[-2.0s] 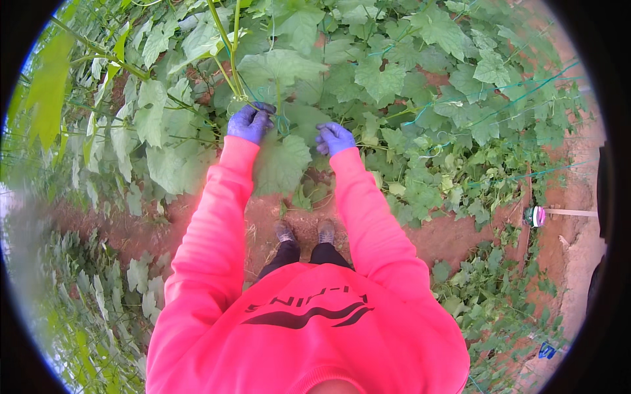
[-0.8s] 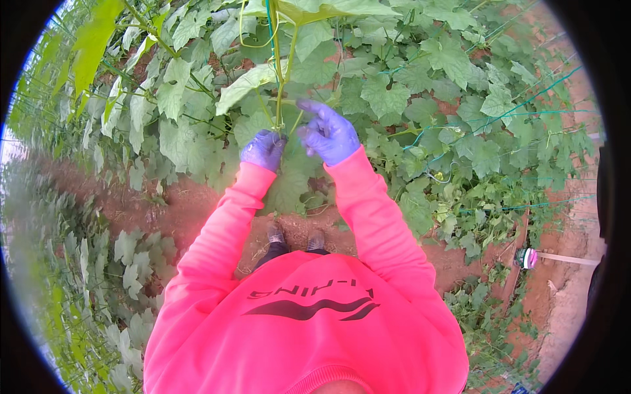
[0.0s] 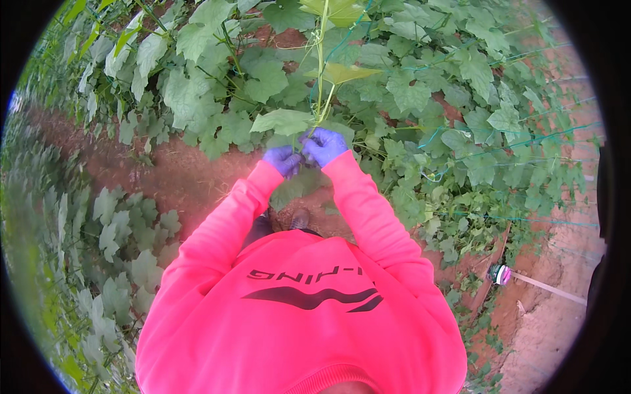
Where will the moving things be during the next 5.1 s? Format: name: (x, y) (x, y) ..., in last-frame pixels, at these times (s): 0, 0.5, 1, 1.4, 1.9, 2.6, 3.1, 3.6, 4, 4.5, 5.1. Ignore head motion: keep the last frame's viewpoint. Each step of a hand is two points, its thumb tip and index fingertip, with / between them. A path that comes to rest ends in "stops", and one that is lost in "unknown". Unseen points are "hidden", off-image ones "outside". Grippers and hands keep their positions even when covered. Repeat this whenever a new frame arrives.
leafy green gourd vine: (318, 110) (299, 125) (303, 106) (299, 93) (317, 123) (316, 123) (314, 118) (321, 124) (318, 129) (324, 113) (325, 120)
teal support string: (343, 41) (325, 48) (312, 67) (305, 112) (318, 71) (349, 77) (323, 68) (312, 76) (289, 62) (318, 70) (301, 66)
left hand: (301, 156)/(300, 162) (278, 174)/(277, 169) (315, 98)/(322, 98) (313, 90)/(323, 92) (297, 178)/(299, 171) (286, 146)/(286, 137) (303, 139)/(306, 138) (301, 147)/(304, 151) (293, 129)/(286, 118) (317, 125)/(316, 130) (302, 126)/(315, 133)
right hand: (303, 141)/(303, 142) (292, 156)/(295, 155) (311, 150)/(302, 141) (300, 150)/(296, 148) (315, 127)/(315, 131) (303, 149)/(304, 152) (314, 138)/(315, 134) (310, 138)/(311, 131) (303, 150)/(305, 152) (327, 119)/(327, 116) (298, 146)/(296, 141)

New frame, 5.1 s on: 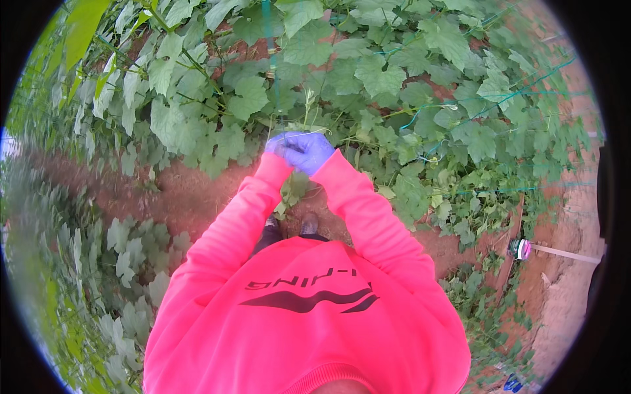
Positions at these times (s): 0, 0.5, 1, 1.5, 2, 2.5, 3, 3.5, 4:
leafy green gourd vine: (305, 123) (305, 139) (304, 151) (301, 155) (295, 158) (266, 148) (300, 74) (285, 133) (272, 116)
teal support string: (274, 74) (282, 73) (284, 91) (303, 92) (302, 97) (269, 114) (311, 70) (273, 110) (288, 104)
left hand: (286, 132)/(300, 137) (293, 152)/(291, 145) (293, 152)/(294, 136) (293, 156)/(292, 147) (289, 164)/(287, 148) (285, 156)/(292, 152) (333, 84)/(343, 75) (299, 151)/(301, 141) (297, 137)/(304, 138)
right hand: (278, 154)/(277, 149) (290, 154)/(290, 158) (308, 148)/(309, 146) (300, 150)/(298, 144) (297, 152)/(298, 146) (289, 194)/(292, 188) (324, 95)/(324, 85) (315, 195)/(313, 190) (274, 176)/(277, 169)

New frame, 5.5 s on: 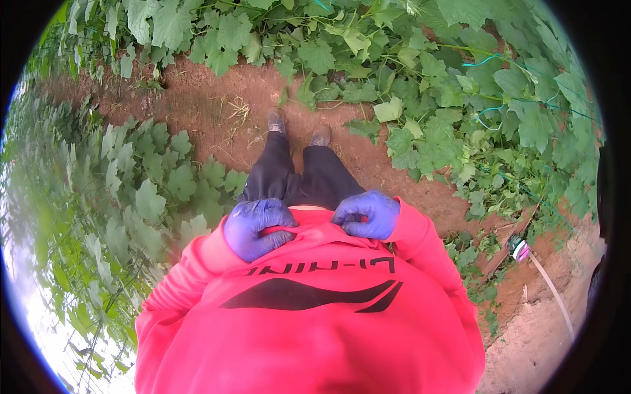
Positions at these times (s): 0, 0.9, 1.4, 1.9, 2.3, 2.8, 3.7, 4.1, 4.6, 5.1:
left hand: (290, 236)/(292, 227) (295, 194)/(290, 194) (297, 178)/(304, 180) (292, 179)/(296, 172) (294, 171)/(291, 163) (264, 186)/(268, 182) (289, 175)/(294, 178) (288, 182)/(288, 168) (290, 175)/(289, 169) (266, 185)/(261, 181)
right hand: (346, 229)/(339, 224) (292, 156)/(296, 156) (250, 143)/(257, 142) (302, 176)/(302, 179) (301, 171)/(298, 174) (345, 172)/(344, 169) (302, 180)/(301, 177) (295, 179)/(297, 177) (295, 175)/(289, 175) (312, 171)/(309, 170)

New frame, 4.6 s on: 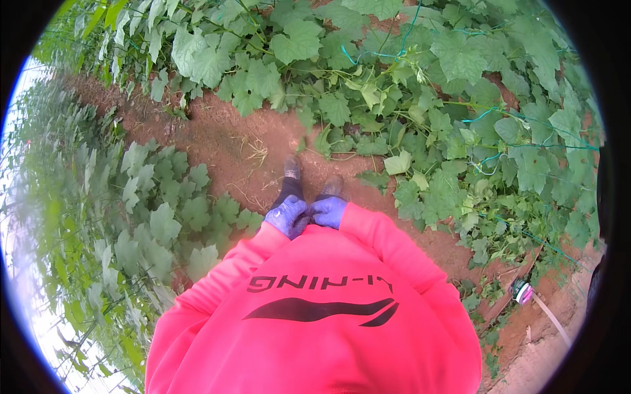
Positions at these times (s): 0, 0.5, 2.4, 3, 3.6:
leafy green gourd vine: (242, 10) (242, 10) outside (183, 0) outside
left hand: (306, 218)/(306, 212) (283, 225)/(278, 221) outside outside outside
right hand: (310, 218)/(304, 218) (325, 217)/(322, 215) (289, 57)/(292, 57) (251, 34)/(257, 41) (264, 8)/(265, 13)

